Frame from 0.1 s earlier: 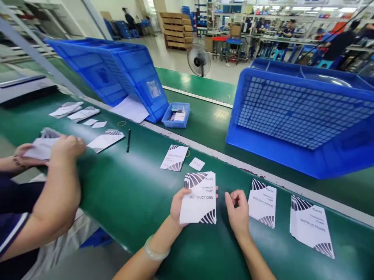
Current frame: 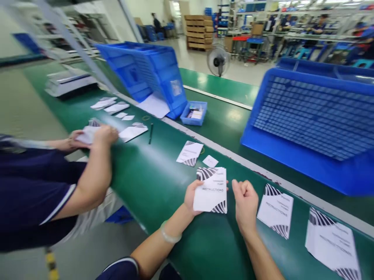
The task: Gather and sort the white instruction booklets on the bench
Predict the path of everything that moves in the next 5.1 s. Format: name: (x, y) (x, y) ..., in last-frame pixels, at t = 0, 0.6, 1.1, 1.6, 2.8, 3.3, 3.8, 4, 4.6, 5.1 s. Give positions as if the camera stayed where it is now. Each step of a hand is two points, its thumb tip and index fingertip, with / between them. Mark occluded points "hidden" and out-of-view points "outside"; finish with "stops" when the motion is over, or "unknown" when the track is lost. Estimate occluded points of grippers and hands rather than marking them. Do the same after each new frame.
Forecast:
stack of white instruction booklets: (210, 191) (205, 183) (205, 182) (199, 180) (204, 184) (216, 180) (189, 190) (175, 196) (189, 219) (162, 214)
white instruction booklet: hidden hidden hidden hidden hidden hidden (230, 191) (243, 189) (199, 252) (199, 252)
white instruction booklet: hidden hidden hidden hidden hidden hidden hidden hidden (191, 221) (223, 228)
left hand: (205, 184)/(222, 180) (199, 178)/(216, 171) (197, 177)/(213, 170) (192, 174)/(208, 166) (197, 177)/(216, 171) (210, 185)/(218, 186) unknown
right hand: (234, 183)/(243, 198) (223, 147)/(233, 155) (222, 154)/(230, 163) (227, 168)/(232, 176) (228, 179)/(233, 189) unknown

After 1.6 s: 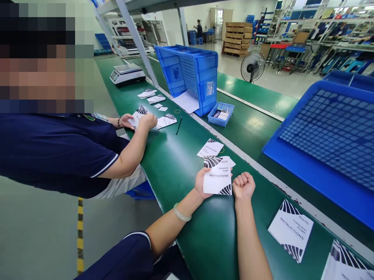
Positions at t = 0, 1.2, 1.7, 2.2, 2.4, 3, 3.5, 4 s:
stack of white instruction booklets: (217, 176) (222, 181) (232, 181) (208, 183) (195, 184) (203, 209) (182, 197) (183, 198)
white instruction booklet: hidden hidden hidden (247, 195) (263, 196) (209, 241) (209, 241) hidden
white instruction booklet: hidden hidden hidden hidden hidden (205, 211) (234, 228) (228, 199)
left hand: (212, 169)/(228, 165) (217, 173)/(235, 172) (225, 184)/(233, 188) unknown
right hand: (246, 172)/(249, 182) (246, 183)/(248, 194) unknown

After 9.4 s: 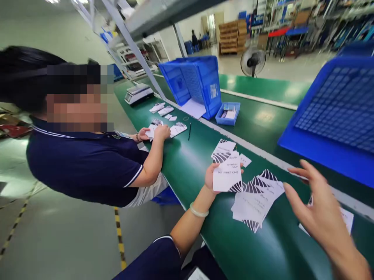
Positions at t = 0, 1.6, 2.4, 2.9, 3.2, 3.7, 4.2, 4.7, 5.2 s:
stack of white instruction booklets: (227, 173) (227, 225) (204, 204) (216, 214) (224, 221) (202, 201) (225, 221) (210, 206) (218, 223)
white instruction booklet: hidden (233, 237) (232, 216) (232, 216) hidden hidden hidden hidden hidden
white instruction booklet: hidden hidden hidden hidden (230, 227) (246, 218) hidden hidden hidden
white instruction booklet: hidden hidden hidden hidden hidden hidden (230, 225) (252, 221) hidden
left hand: (220, 166)/(237, 160) (221, 221)/(244, 228) (195, 195)/(215, 189) unknown

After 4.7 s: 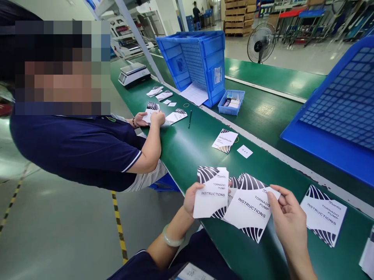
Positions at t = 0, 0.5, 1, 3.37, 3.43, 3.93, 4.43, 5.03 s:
stack of white instruction booklets: (211, 192) (219, 208) (217, 209) (212, 203) (211, 198) (215, 201) (210, 200) (221, 206)
white instruction booklet: hidden hidden hidden (243, 207) (246, 208) (234, 224) hidden hidden
white instruction booklet: hidden hidden hidden hidden (211, 198) (215, 201) (239, 204) (237, 230)
left hand: (204, 186)/(225, 181) (217, 197)/(240, 198) (218, 203)/(242, 203) (209, 194)/(229, 198) (204, 190)/(226, 190) (207, 189)/(231, 190) (207, 193)/(227, 195) (215, 193)/(238, 195)
right hand: (267, 194)/(267, 189) (242, 197)/(248, 188) (252, 201)/(254, 194) (258, 196)/(260, 186) (260, 193)/(262, 184) (242, 196)/(246, 184) (260, 194)/(263, 185) (246, 199)/(250, 186)

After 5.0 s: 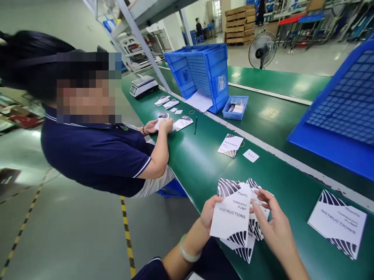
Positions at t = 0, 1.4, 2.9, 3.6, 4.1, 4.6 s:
stack of white instruction booklets: (230, 212) hidden (223, 202) (231, 198) (235, 202) (234, 199)
white instruction booklet: hidden hidden (272, 193) (246, 218) (249, 223) (253, 225)
right hand: (256, 204)/(259, 191) (265, 200)/(267, 189) (293, 184)/(299, 180) (260, 192)/(264, 187) (260, 199)/(259, 196) (276, 197)/(274, 191)

